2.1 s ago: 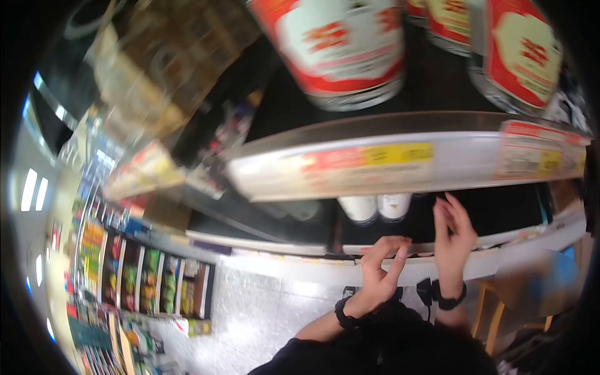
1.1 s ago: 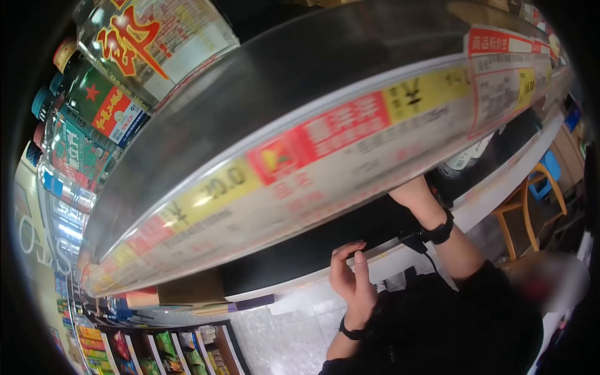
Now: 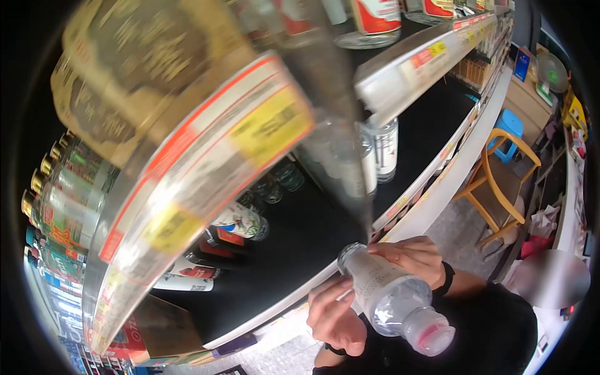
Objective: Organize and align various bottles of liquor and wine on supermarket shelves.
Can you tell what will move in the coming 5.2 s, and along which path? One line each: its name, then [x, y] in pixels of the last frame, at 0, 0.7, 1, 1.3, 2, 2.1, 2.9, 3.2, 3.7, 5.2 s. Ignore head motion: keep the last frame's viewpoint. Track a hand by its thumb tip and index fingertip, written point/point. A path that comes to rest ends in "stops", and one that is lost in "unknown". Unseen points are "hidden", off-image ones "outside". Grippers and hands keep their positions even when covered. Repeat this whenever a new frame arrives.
clear pink-capped bottle with colorful figure label: [386, 291] [430, 120] [411, 119] [412, 126] [392, 131] stops
clear pink-capped bottle with blue bird label: [238, 220] [238, 220] [238, 220] [238, 220] [238, 220] [238, 220] [238, 220] [238, 220] [235, 226] [462, 188]
left hand: [356, 344]/[348, 290] [444, 176]/[413, 157] [441, 166]/[406, 152] [433, 160]/[399, 149] [433, 175]/[403, 161] [428, 184]/[410, 170] [330, 286]/[334, 283] [272, 309]/[279, 306] [245, 309]/[256, 303] [467, 224]/[438, 186]
right hand: [381, 289]/[383, 256] [421, 150]/[430, 112] [409, 144]/[414, 110] [402, 140]/[405, 109] [403, 150]/[406, 117] [416, 148]/[423, 123] [332, 283]/[324, 272] [244, 250]/[251, 207] [229, 238]/[238, 212] [460, 195]/[462, 157]

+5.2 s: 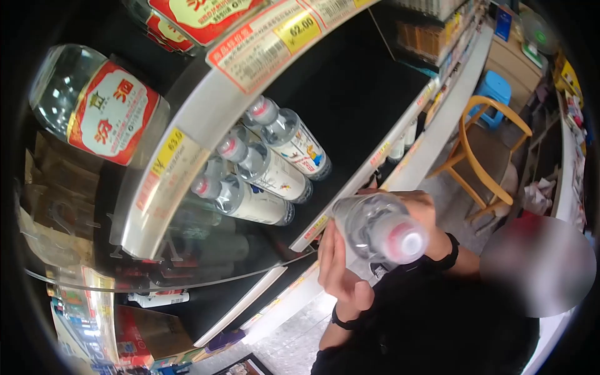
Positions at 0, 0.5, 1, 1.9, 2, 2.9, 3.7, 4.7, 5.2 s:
clear pink-capped bottle with blue bird label: [373, 225] [349, 101] hidden hidden hidden hidden hidden hidden hidden
white liquor bottle with blue cap and floral pattern: [161, 299] [161, 299] [161, 299] [161, 299] [161, 299] [161, 299] [161, 299] [160, 306] [173, 333]
left hand: [357, 280]/[340, 224] [359, 172]/[332, 143] [350, 153]/[348, 146] [326, 226]/[331, 215] [320, 246]/[326, 236] [335, 304]/[336, 295] [168, 310]/[148, 310] [163, 303]/[151, 302] [169, 341]/[157, 325]
right hand: [371, 232]/[372, 189] [350, 139]/[351, 97] [323, 125]/[321, 97] [347, 149]/[344, 138] [347, 168]/[345, 158] [352, 253]/[349, 247] [204, 327]/[203, 323] [197, 330]/[200, 326] [209, 337]/[203, 311]

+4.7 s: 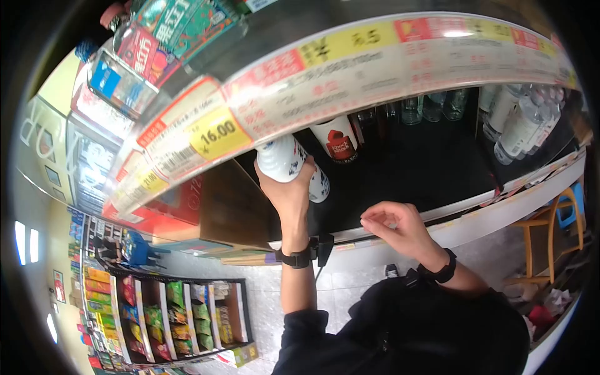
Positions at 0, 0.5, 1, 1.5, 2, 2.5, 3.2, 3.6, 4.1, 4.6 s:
white liquor bottle with blue cap and floral pattern: [289, 164] [321, 211] [472, 267] [540, 251] [564, 207] [566, 147] [557, 111] [557, 110] [548, 95] [536, 86]
left hand: [309, 161]/[274, 151] [316, 221]/[285, 187] [488, 293]/[453, 247] [557, 263]/[563, 217] [571, 192]/[570, 167] [585, 172]/[567, 139] [583, 155]/[564, 116] [582, 155]/[565, 119] [577, 135]/[555, 108] [564, 110]/[541, 96]
right hand: [364, 223]/[363, 220] [408, 236]/[410, 195] [500, 294]/[517, 231] [535, 259]/[549, 207] [562, 196]/[572, 173] [559, 153]/[558, 138] [549, 135]/[549, 115] [551, 137]/[553, 115] [545, 122]/[549, 110] [535, 106]/[538, 95]

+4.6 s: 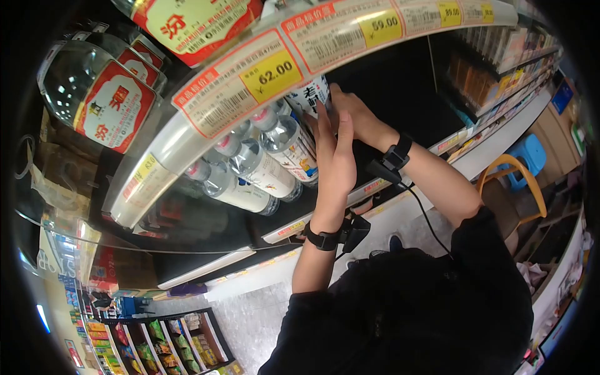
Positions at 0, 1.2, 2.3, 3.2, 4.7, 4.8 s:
dark wine bottle with red foil and red-hooded figure label: [142, 229] [142, 229] [142, 229] [152, 220] [190, 287] [202, 293]
left hand: [346, 115]/[318, 107] [319, 243]/[330, 251] [287, 285]/[298, 288] [161, 283]/[167, 284] [178, 286]/[154, 272] [189, 292]/[165, 275]
right hand: [325, 120]/[334, 100] [342, 202]/[344, 196] [293, 294]/[294, 287] [104, 228]/[101, 217] [126, 329]/[133, 316] [148, 344]/[129, 317]

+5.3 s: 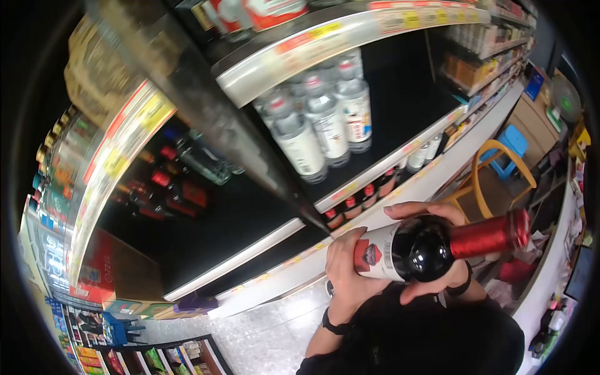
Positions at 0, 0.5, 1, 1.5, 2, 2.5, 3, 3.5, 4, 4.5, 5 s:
dark wine bottle with red foil and red-hooded figure label: [405, 250] [448, 193] [440, 128] [418, 98] [376, 75] [375, 90] [365, 86] [364, 89] [353, 85] [364, 85] [364, 85]
left hand: [392, 255]/[363, 228] [421, 200]/[397, 156] [420, 152]/[393, 119] [408, 132]/[375, 108] [381, 117]/[370, 117] [366, 122]/[368, 122] [362, 115]/[357, 117] [362, 115]/[359, 114] [390, 155]/[392, 148] [365, 215]/[370, 208] [383, 246]/[388, 242]
right hand: [394, 301]/[427, 201] [431, 227]/[485, 165] [426, 144]/[463, 103] [406, 102]/[425, 67] [370, 86]/[384, 49] [380, 111]/[383, 77] [364, 102]/[367, 74] [359, 102]/[363, 74] [363, 102]/[362, 83] [394, 170]/[393, 172] [432, 223]/[432, 224]

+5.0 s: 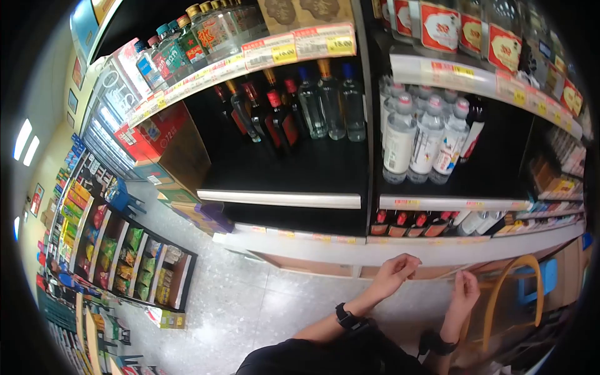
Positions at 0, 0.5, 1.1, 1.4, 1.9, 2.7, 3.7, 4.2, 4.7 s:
flat dark liquor bottle with orange label and maroon cap: [262, 120] [262, 120] [262, 120] [262, 120] [260, 129] [285, 185] [490, 299] [501, 208] [491, 175]
left hand: [415, 261]/[421, 262] [342, 247]/[349, 246] [252, 199]/[260, 201] [246, 192]/[253, 192] [236, 174]/[243, 173] [243, 163]/[258, 157] [458, 300]/[465, 274] [491, 224]/[492, 189] [486, 190]/[481, 162]
right hand: [461, 270]/[460, 272] [399, 255]/[401, 252] [249, 132]/[255, 118] [234, 95]/[241, 78] [230, 95]/[240, 90] [236, 153]/[246, 156] [520, 329]/[520, 338] [547, 198]/[550, 206] [523, 134]/[530, 141]

